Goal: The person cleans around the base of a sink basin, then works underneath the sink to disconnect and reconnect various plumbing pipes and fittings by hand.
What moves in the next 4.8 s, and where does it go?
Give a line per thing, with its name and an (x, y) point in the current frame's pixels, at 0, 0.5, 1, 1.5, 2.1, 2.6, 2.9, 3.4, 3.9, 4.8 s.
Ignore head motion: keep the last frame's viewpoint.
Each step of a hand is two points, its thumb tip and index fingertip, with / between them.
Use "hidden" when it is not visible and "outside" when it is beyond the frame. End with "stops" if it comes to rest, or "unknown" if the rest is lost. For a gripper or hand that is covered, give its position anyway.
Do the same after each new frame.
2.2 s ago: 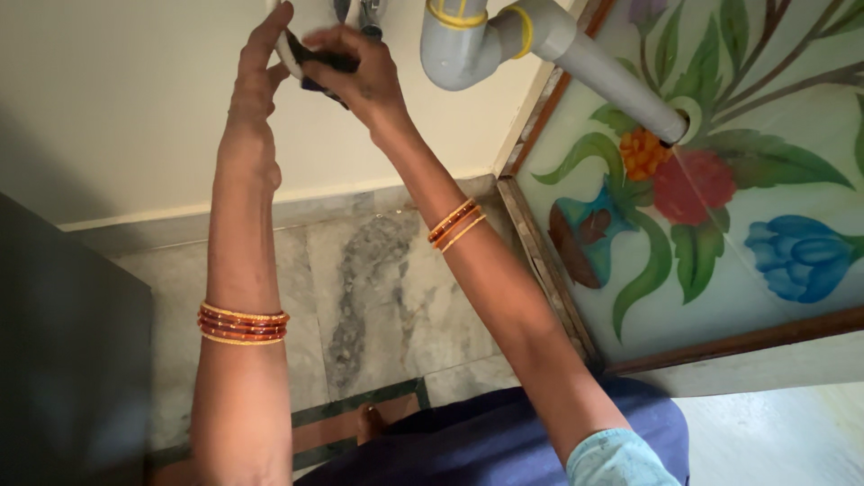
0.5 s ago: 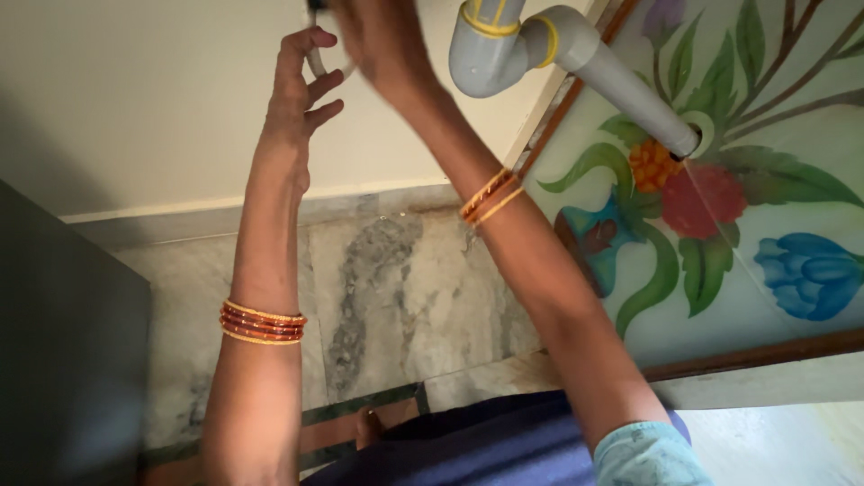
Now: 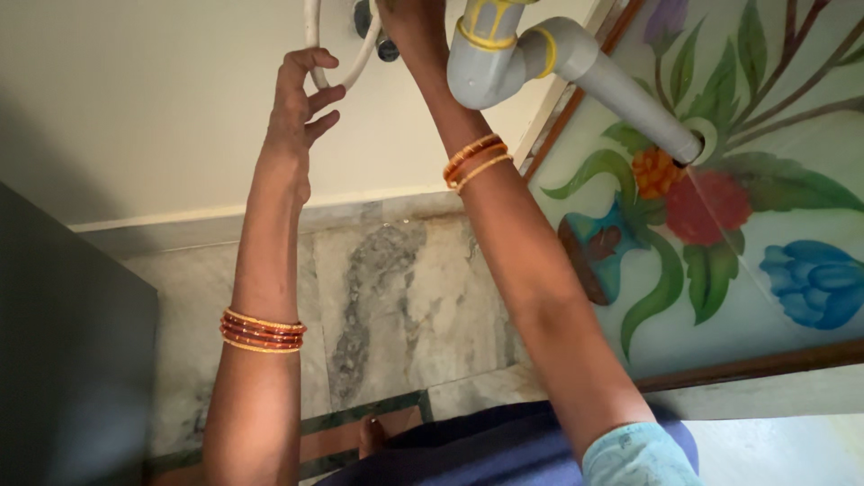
black scrubbing cloth: (320, 7) outside outside outside outside outside (339, 5) (316, 52) (414, 146) (401, 224)
white flexible hose: (324, 78) (323, 80) (313, 77) (311, 76) (311, 78) (305, 77) (306, 66) (304, 8) (291, 100) (291, 100)
left hand: (298, 75)/(328, 66) (301, 72)/(332, 63) (295, 70)/(321, 53) (290, 63)/(319, 50) (277, 65)/(319, 42) (276, 62)/(297, 25) (275, 69)/(251, 7) (282, 65)/(253, 5) (249, 66)/(245, 5) (315, 187)/(359, 157)

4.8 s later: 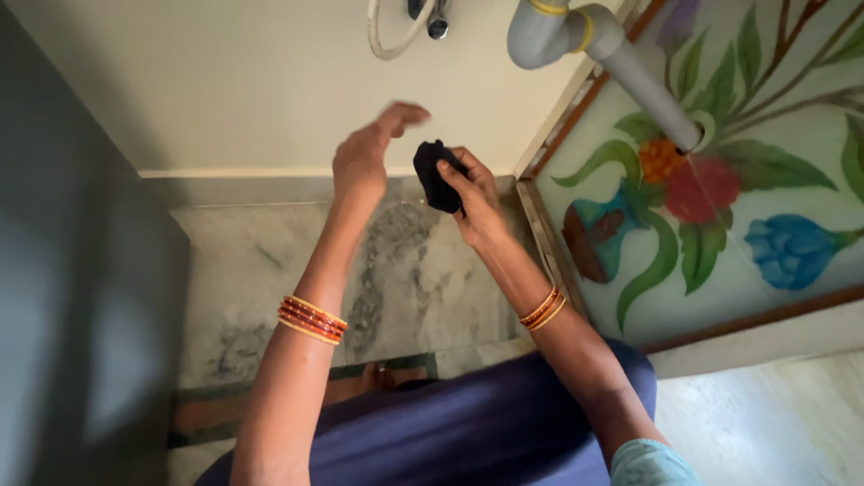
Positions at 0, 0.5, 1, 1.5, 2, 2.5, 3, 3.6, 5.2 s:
black scrubbing cloth: (436, 175) outside (379, 54) (381, 34) (383, 15) (397, 73) (400, 54) (410, 52) hidden
white flexible hose: (383, 54) (383, 54) (376, 10) (384, 58) (379, 59) (377, 46) (374, 11) (375, 18) (387, 21)
left hand: (382, 130)/(415, 114) (354, 69)/(350, 30) (355, 56)/(349, 34) (359, 57)/(358, 25) (358, 65)/(343, 35) (359, 64)/(345, 29) (371, 72)/(378, 25) (369, 61)/(384, 22) (377, 63)/(397, 29)
right hand: (440, 161)/(435, 158) outside (369, 56)/(370, 42) unknown

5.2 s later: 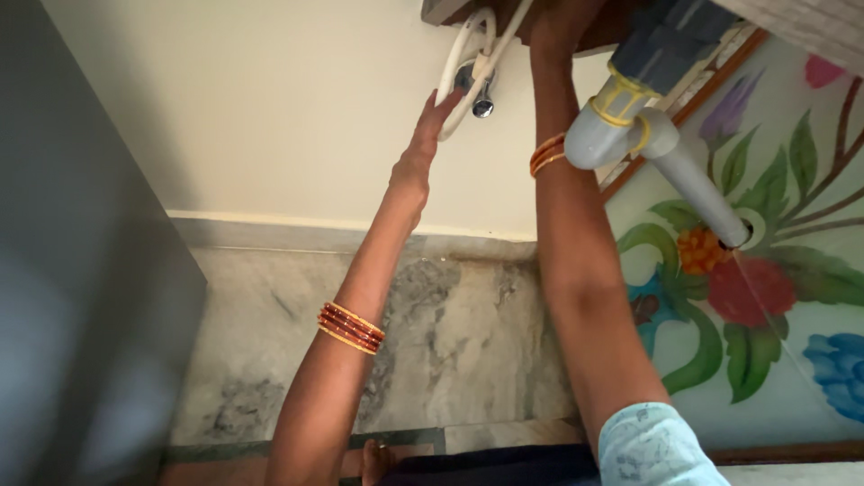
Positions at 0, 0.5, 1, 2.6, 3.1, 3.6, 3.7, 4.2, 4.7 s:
black scrubbing cloth: hidden (521, 28) hidden hidden (533, 17) (525, 27) (522, 18) (556, 16) (498, 37)
white flexible hose: (451, 92) (448, 88) (446, 86) (435, 86) stops
left hand: (431, 126)/(456, 92) (438, 132)/(458, 94) (434, 129)/(454, 92) (425, 119)/(445, 89) stops

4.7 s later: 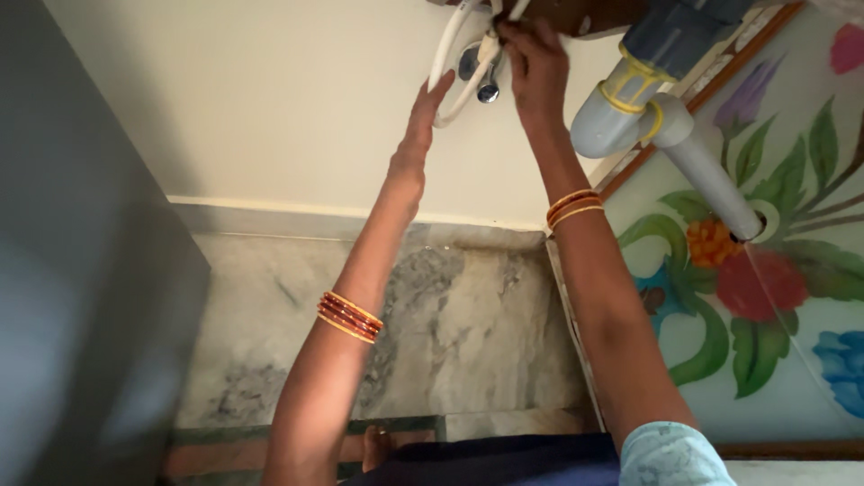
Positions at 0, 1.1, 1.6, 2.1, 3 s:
black scrubbing cloth: (505, 27) (487, 55) hidden hidden (474, 55)
right hand: (510, 42)/(501, 24) (502, 46)/(492, 40) (506, 15)/(510, 27) (496, 16)/(504, 19) (483, 51)/(477, 43)

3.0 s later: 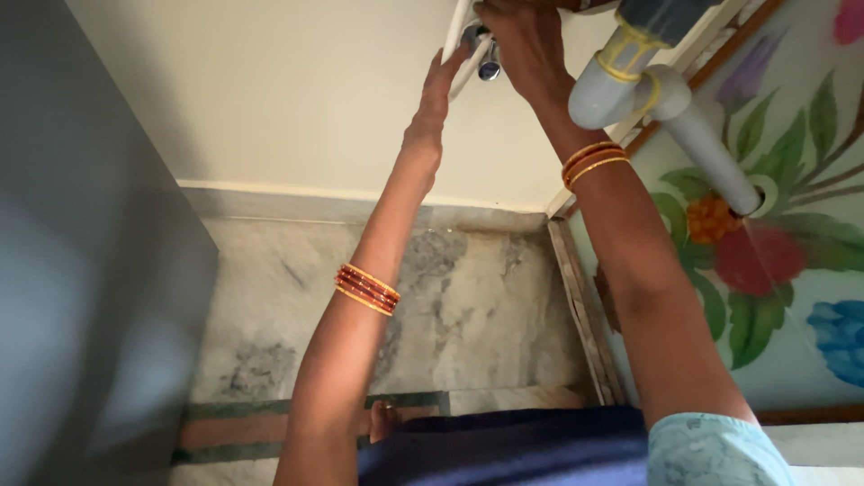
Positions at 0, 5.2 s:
white flexible hose: (451, 49) (456, 81)
right hand: (493, 24)/(486, 14) (540, 14)/(556, 29)

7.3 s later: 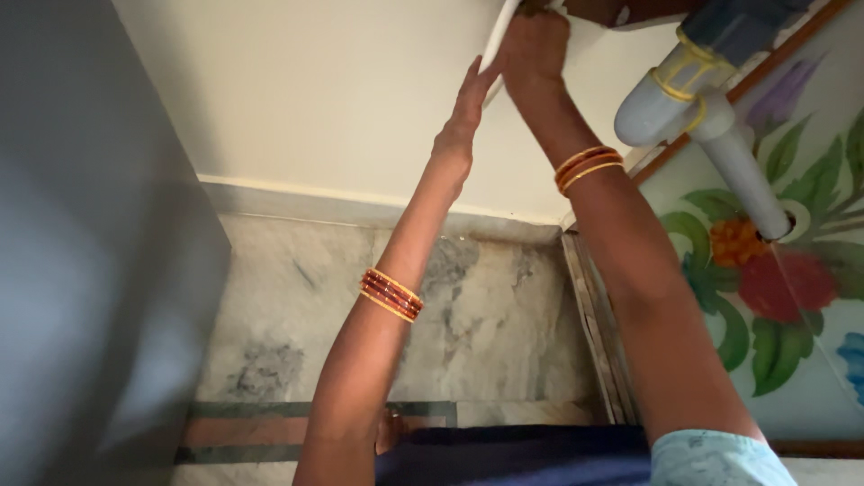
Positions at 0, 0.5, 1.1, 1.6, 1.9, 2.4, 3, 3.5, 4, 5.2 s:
black scrubbing cloth: (537, 8) (526, 16) (524, 48) (553, 44) (539, 67) (581, 14) (550, 45) (557, 53) (505, 70) (539, 116)
white flexible hose: (491, 51) (487, 56) (485, 51) (483, 57) (484, 58) (490, 60) (490, 61) (485, 61) (472, 52) (504, 75)
left hand: (474, 91)/(491, 58) (476, 95)/(494, 59) (476, 92)/(498, 51) (474, 94)/(493, 56) (474, 93)/(494, 58) (475, 102)/(500, 64) (482, 101)/(501, 65) (474, 105)/(493, 64) (464, 95)/(485, 50) (502, 119)/(516, 79)
right hand: (520, 36)/(521, 31) (504, 54)/(515, 41) (522, 43)/(522, 41) (552, 19)/(554, 14) (544, 44)/(538, 35) outside (547, 15)/(559, 7) (540, 50)/(553, 45) (510, 96)/(504, 75) (569, 92)/(558, 89)

